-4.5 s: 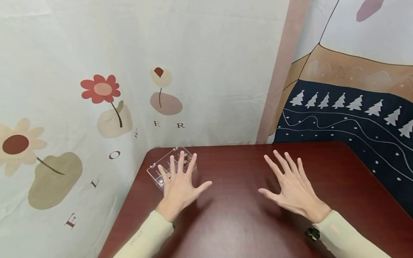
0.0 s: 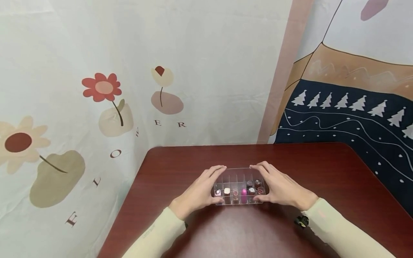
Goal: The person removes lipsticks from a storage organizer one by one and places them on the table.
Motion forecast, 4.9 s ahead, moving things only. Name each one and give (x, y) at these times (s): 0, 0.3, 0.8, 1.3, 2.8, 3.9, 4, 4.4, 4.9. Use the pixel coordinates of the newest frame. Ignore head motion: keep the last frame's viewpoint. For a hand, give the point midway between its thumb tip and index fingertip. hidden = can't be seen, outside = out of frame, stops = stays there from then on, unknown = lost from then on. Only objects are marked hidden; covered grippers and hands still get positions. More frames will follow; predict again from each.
black lipstick: (250, 186) (251, 186) (251, 186) (251, 186) (252, 184) (253, 181) (254, 178) (260, 172) (268, 168)
right hand: (246, 184) (248, 184) (248, 182) (245, 182) (245, 185) (248, 177) (250, 175) (256, 168) (266, 164)

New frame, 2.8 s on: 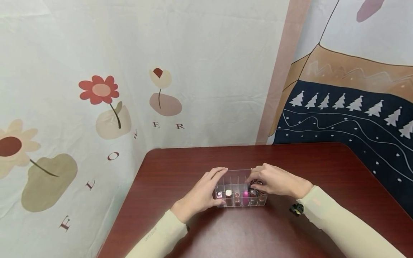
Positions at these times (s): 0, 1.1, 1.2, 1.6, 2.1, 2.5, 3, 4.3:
black lipstick: (252, 186) (252, 182) (253, 180) (259, 173) (268, 169) (273, 172) (274, 177) (275, 177)
right hand: (245, 187) (248, 178) (249, 176) (255, 169) (265, 165) (269, 168) (269, 173) (270, 173)

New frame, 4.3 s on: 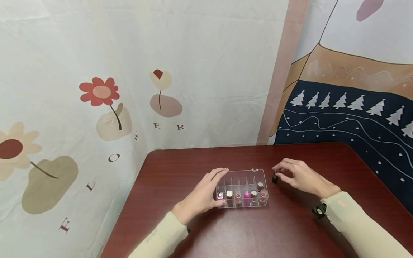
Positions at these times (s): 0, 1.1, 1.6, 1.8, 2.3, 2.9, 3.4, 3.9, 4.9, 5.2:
brown and gold lipstick: (260, 186) (260, 186) (260, 186) (260, 186) (260, 186) (260, 186) (261, 185) (262, 183) (279, 167) (286, 164)
right hand: (271, 174) (262, 174) (256, 180) (255, 184) (254, 185) (254, 187) (254, 185) (255, 179) (278, 160) (284, 159)

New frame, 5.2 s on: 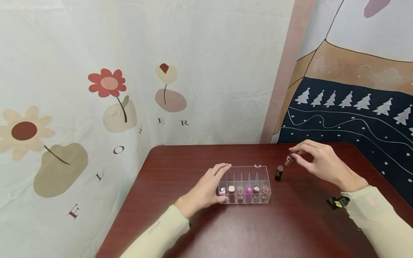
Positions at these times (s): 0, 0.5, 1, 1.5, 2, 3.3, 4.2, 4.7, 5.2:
brown and gold lipstick: (289, 160) (290, 167) (288, 172) stops
right hand: (288, 156) (287, 163) (285, 167) (284, 171) (283, 171) (271, 171) (262, 183) (259, 188) (257, 191)

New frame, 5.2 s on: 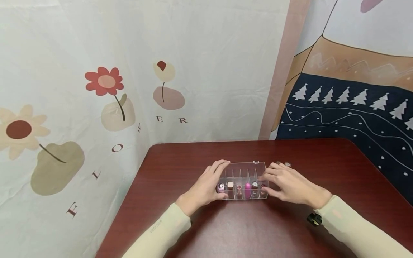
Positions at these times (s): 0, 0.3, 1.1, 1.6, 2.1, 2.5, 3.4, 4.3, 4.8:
translucent rose-pink lipstick: (263, 188) (263, 188) (264, 184) (266, 176) (269, 171) (274, 166) (289, 161) (296, 162) (298, 162)
right hand: (255, 187) (256, 187) (258, 181) (263, 174) (267, 170) (272, 164) (286, 158) (293, 160) (295, 158)

